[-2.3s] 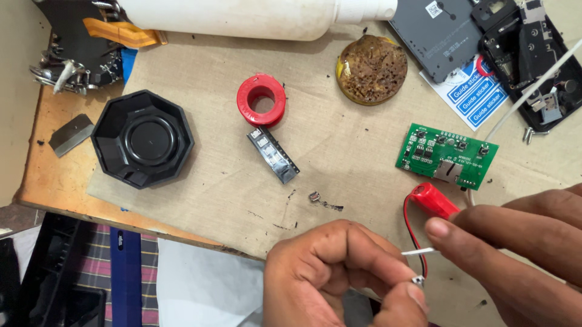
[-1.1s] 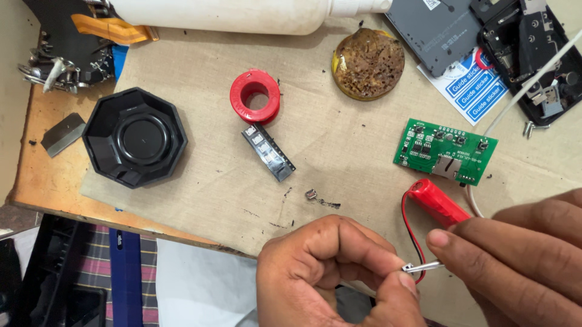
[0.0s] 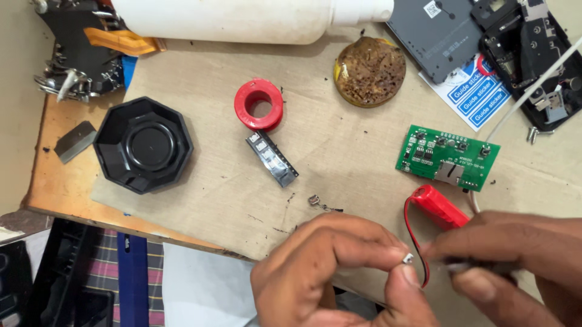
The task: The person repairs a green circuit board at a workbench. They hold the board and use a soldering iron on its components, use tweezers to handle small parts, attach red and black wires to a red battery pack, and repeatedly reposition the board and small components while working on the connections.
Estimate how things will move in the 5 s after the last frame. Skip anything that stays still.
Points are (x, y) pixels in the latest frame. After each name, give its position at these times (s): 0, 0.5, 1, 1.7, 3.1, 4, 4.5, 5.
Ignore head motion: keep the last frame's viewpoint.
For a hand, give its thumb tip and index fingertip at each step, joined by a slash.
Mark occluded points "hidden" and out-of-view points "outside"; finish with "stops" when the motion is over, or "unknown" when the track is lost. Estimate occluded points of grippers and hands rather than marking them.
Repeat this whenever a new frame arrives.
small silver micro-USB connector: (407, 259) (424, 289) (417, 287) (411, 280) (413, 269) (422, 296) (424, 309) (426, 324)
metal tweezers: (482, 265) (473, 285) (475, 285) (476, 282) (473, 273) (518, 232) (522, 313) (520, 318)
red battery pack with wires: (442, 207) (442, 207) (442, 207) (442, 207) (442, 207) (489, 227) stops
left hand: (407, 252)/(389, 260) (435, 278)/(406, 285) (441, 277)/(399, 295) (424, 283)/(394, 284) (419, 278)/(393, 283) (408, 309)/(414, 276) outside/(425, 326) outside/(408, 298)
right hand: (452, 275)/(431, 252) (447, 294)/(434, 277) (445, 294)/(435, 276) (443, 293)/(435, 276) (436, 279)/(437, 265) (476, 243)/(475, 196) (511, 318)/(487, 281) outside/(458, 312)

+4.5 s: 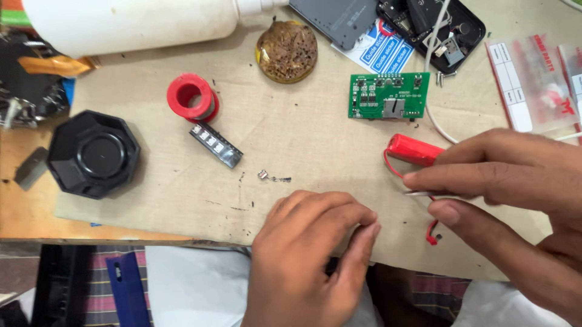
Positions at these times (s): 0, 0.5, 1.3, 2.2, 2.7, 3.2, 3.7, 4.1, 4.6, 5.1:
small silver micro-USB connector: (366, 206) (367, 214) (343, 214) (339, 227) (355, 221) (351, 220) (347, 217) (356, 208) (349, 206) (346, 203)
metal tweezers: (450, 194) (445, 194) (412, 198) (394, 222) (366, 219) (365, 220) (363, 216) (371, 208) (363, 202) (359, 204)
left hand: (375, 236)/(370, 219) (365, 222)/(350, 198) (341, 216)/(311, 198) (340, 219)/(306, 214) (342, 230)/(328, 191) (340, 222)/(340, 205) (341, 222)/(327, 188) (343, 211)/(332, 192) (349, 214)/(331, 195) (352, 206)/(306, 192)
right hand: (446, 203)/(418, 176) (404, 231)/(394, 201) (383, 228)/(375, 203) (393, 259)/(361, 233) (372, 224)/(368, 212) (374, 220)/(373, 208) (370, 224)/(367, 206) (379, 206)/(377, 199) (371, 204)/(371, 193) (361, 208)/(365, 197)

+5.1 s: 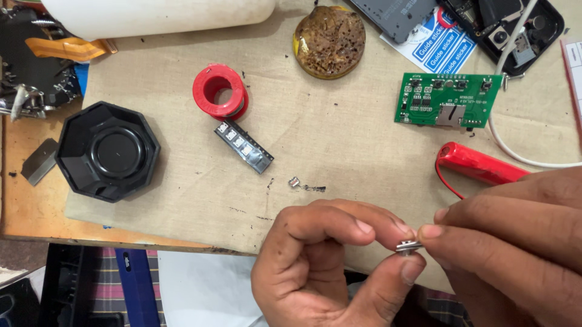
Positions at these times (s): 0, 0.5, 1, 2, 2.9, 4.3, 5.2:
small silver micro-USB connector: (406, 247) (398, 245) (393, 241) (405, 223) (340, 215) (419, 253) (387, 250)
metal tweezers: (416, 244) (407, 243) (402, 239) (404, 214) (427, 249) (482, 241) hidden
left hand: (420, 256)/(360, 233) (406, 249)/(351, 231) (396, 246)/(355, 232) (411, 233)/(382, 216) (228, 197)/(319, 116) (427, 261)/(396, 236) (382, 251)/(367, 241)
right hand: (416, 247)/(430, 240) (402, 244)/(416, 236) (400, 234)/(410, 227) (404, 222)/(418, 194) (386, 242)/(381, 210) (488, 255)/(434, 238) (486, 179)/(488, 157)

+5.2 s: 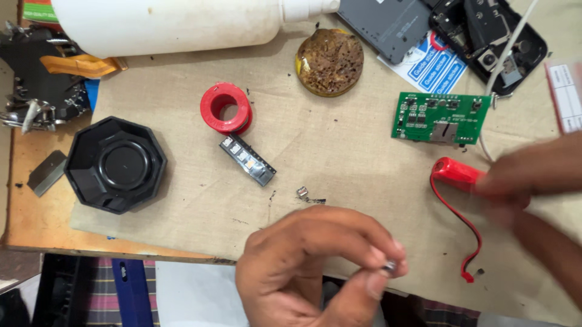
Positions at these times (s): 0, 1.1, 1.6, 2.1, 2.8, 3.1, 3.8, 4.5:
small silver micro-USB connector: (388, 267) hidden (362, 211) (358, 213) (352, 217) hidden hidden (363, 202)
green circuit board: (441, 118) (430, 130) (431, 198) (454, 164) (433, 215) (406, 220) (384, 199) (380, 208)
left hand: (383, 268)/(369, 259) (362, 234)/(361, 227) (360, 219)/(361, 195) (372, 220)/(373, 207) (358, 223)/(336, 199) (361, 228)/(346, 192) (375, 220)/(347, 197) (365, 214)/(353, 197)
right hand: (480, 195)/(482, 174) (443, 162)/(452, 105) (443, 213)/(483, 144) (527, 164)/(437, 119) (492, 215)/(398, 174) (450, 237)/(393, 170) (403, 238)/(379, 182) (402, 247)/(376, 187)

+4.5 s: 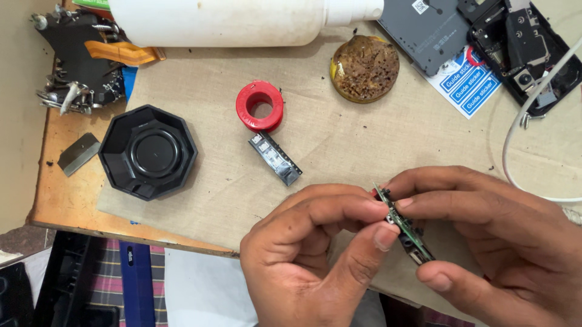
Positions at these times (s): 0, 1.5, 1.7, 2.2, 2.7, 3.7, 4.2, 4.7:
green circuit board: (405, 226) (417, 216) (416, 217) (426, 221) (426, 222) (415, 223) (411, 221) (410, 224)
left hand: (391, 231)/(379, 213) (383, 228)/(381, 229) (381, 226)/(382, 227) (383, 226)/(383, 226) (391, 234)/(383, 223) (379, 237)/(378, 227) stops
right hand: (423, 267)/(402, 204) (391, 265)/(424, 207) (388, 263)/(423, 211) (397, 260)/(430, 217) (398, 267)/(424, 216) (415, 275)/(423, 209) (403, 273)/(417, 207) (396, 272)/(414, 208)

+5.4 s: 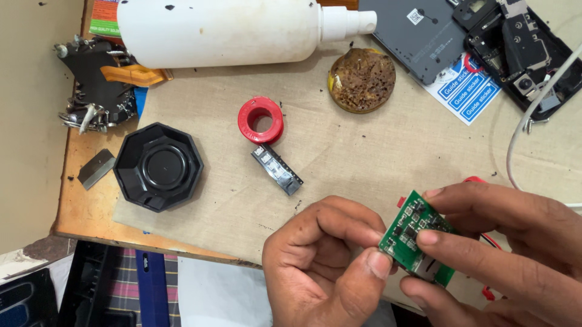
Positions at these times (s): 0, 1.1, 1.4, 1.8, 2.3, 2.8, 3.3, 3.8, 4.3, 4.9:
green circuit board: (418, 239) (434, 248) (438, 248) (437, 247) (435, 245) (417, 243) (430, 250) (461, 263) (471, 280) (454, 295)
left hand: (381, 252)/(373, 246) (392, 263)/(384, 253) (392, 265)/(383, 253) (394, 267)/(383, 253) (392, 268)/(384, 257) (394, 247)/(389, 239) (423, 250)/(393, 207) (436, 271)/(422, 246) (432, 262)/(424, 251) (433, 274)/(407, 266)
right hand: (403, 280)/(420, 230) (426, 291)/(423, 240) (430, 294)/(429, 244) (428, 291)/(422, 243) (423, 288)/(422, 247) (435, 270)/(416, 225) (485, 250)/(447, 226) (451, 281)/(458, 232) (457, 299)/(429, 246) (441, 313)/(439, 267)

